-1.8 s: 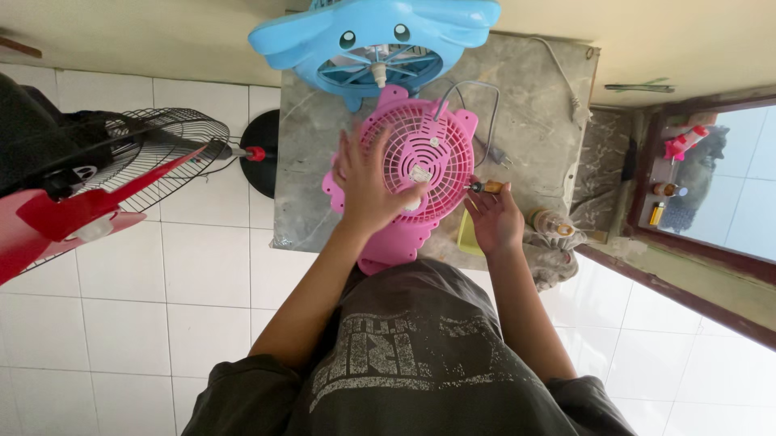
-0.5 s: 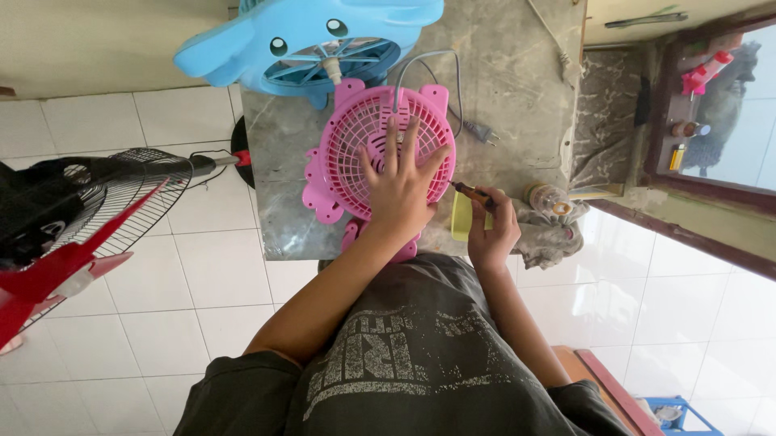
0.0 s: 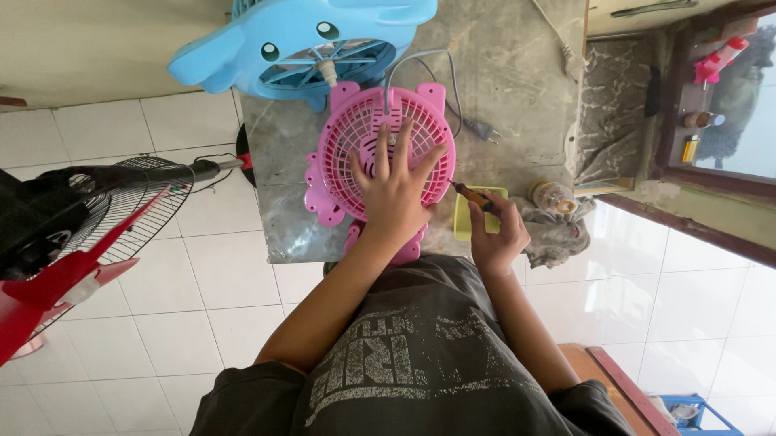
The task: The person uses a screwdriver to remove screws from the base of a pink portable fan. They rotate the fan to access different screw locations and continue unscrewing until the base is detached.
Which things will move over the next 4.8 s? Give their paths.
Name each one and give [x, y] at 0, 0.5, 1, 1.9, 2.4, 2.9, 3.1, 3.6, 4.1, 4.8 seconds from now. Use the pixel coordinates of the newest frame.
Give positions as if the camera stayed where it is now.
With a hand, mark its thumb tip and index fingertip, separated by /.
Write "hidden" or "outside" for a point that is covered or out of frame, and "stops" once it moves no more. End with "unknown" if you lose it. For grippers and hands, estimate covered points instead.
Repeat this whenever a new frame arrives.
orange and black screwdriver: [474, 196] [468, 194] [459, 194] [453, 195] [457, 189] stops
right hand: [473, 201]/[489, 193] [462, 200]/[478, 188] [453, 203]/[459, 184] [454, 206]/[456, 192] [451, 194]/[470, 190] [456, 200]/[462, 193] [455, 196]/[463, 189] [459, 201]/[458, 193] [457, 194]/[461, 190] [458, 190]/[468, 189]

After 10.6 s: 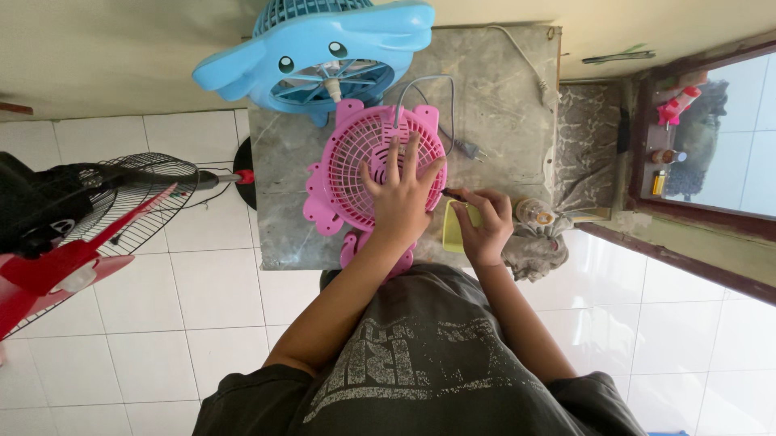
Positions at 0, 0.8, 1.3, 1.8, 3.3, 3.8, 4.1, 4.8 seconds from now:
right hand: [456, 204]/[466, 193] [463, 198]/[473, 195] [458, 206]/[467, 201] [467, 206]/[466, 196] [477, 208]/[480, 197] [458, 206]/[464, 193] [462, 205]/[463, 193] [455, 210]/[461, 204]

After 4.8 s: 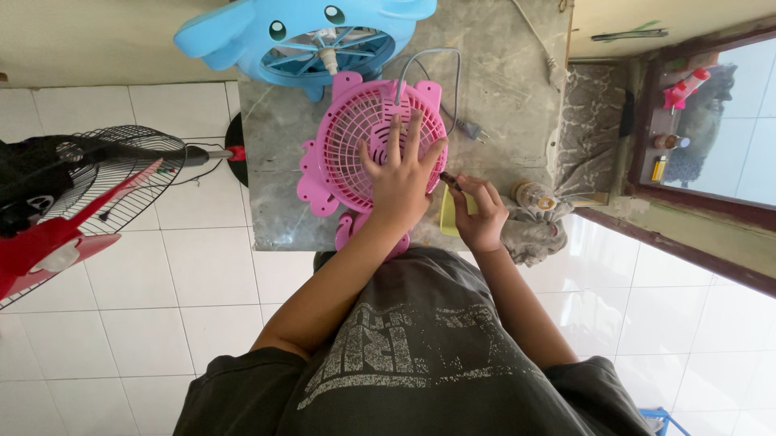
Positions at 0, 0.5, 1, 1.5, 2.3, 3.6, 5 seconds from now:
orange and black screwdriver: [452, 182] [455, 178] [464, 182] [460, 185] [459, 173] [460, 171] [486, 178]
left hand: [430, 189]/[443, 141] [429, 190]/[441, 141] [459, 189]/[465, 178] [460, 193]/[454, 184] [443, 169]/[463, 151] [421, 188]/[443, 154] [398, 174]/[379, 135]
right hand: [455, 188]/[462, 182] [461, 187]/[461, 175] [465, 187]/[484, 171] [472, 179]/[452, 187] [455, 180]/[454, 171] [458, 175]/[472, 170] [511, 166]/[504, 158]

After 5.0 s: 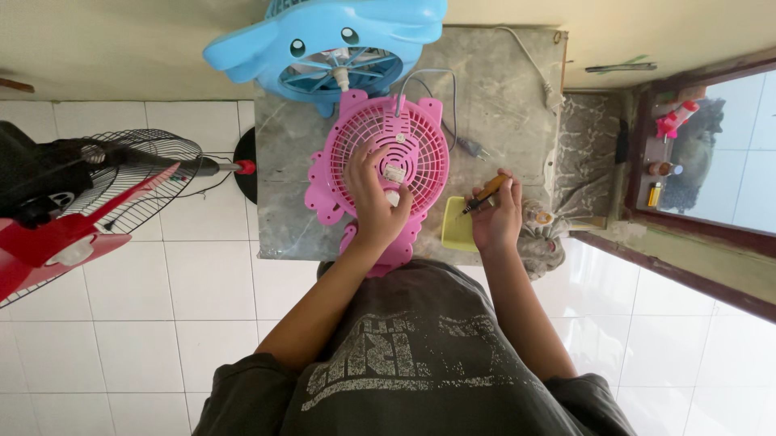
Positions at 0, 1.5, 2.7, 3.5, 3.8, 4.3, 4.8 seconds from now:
pink portable fan: [382, 172] [422, 144] [441, 96] [461, 74] [443, 68] [434, 77] [420, 89]
orange and black screwdriver: [485, 193] [489, 202] hidden hidden [535, 192] [565, 178] [541, 218]
left hand: [402, 186]/[385, 148] [386, 168]/[318, 93] [179, 92]/outside [353, 232]/[363, 137] [361, 224]/[363, 146] [363, 220]/[371, 166] [379, 244]/[384, 192]
right hand: [510, 182]/[503, 175] [505, 169]/[490, 171] [536, 125]/[510, 108] [622, 135]/[582, 81] [626, 117]/[578, 104] [547, 179]/[561, 111] [563, 166]/[559, 114]

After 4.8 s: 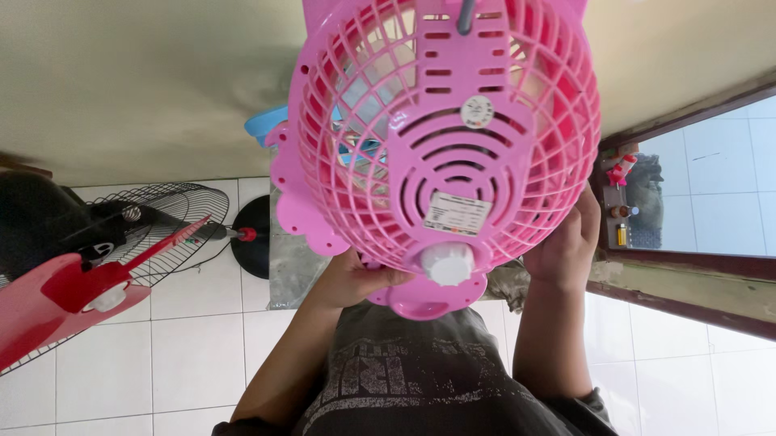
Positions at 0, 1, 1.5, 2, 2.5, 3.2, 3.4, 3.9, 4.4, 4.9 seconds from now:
pink portable fan: [436, 145] [470, 138] [463, 141] [465, 150] [461, 150] [473, 158] [472, 154] [472, 154] [472, 158] [481, 165]
orange and black screwdriver: [553, 235] [524, 307] [504, 304] [483, 308] [478, 310] [488, 313] [507, 310] [521, 311] [497, 316] [481, 320]
left hand: [409, 278]/[412, 230] [428, 278]/[422, 221] [425, 280]/[418, 227] [426, 283]/[417, 231] [422, 285]/[413, 231] [422, 293]/[412, 231] [422, 291]/[411, 230] [423, 290]/[416, 232] [423, 294]/[416, 238] [421, 297]/[409, 232]
right hand: [562, 195]/[549, 158] [540, 344]/[587, 337] [509, 339]/[547, 338] [479, 336]/[504, 340] [507, 372]/[505, 355] [494, 342]/[514, 340] [530, 344]/[553, 331] [548, 355]/[583, 337] [510, 344]/[532, 343] [511, 368]/[504, 358]

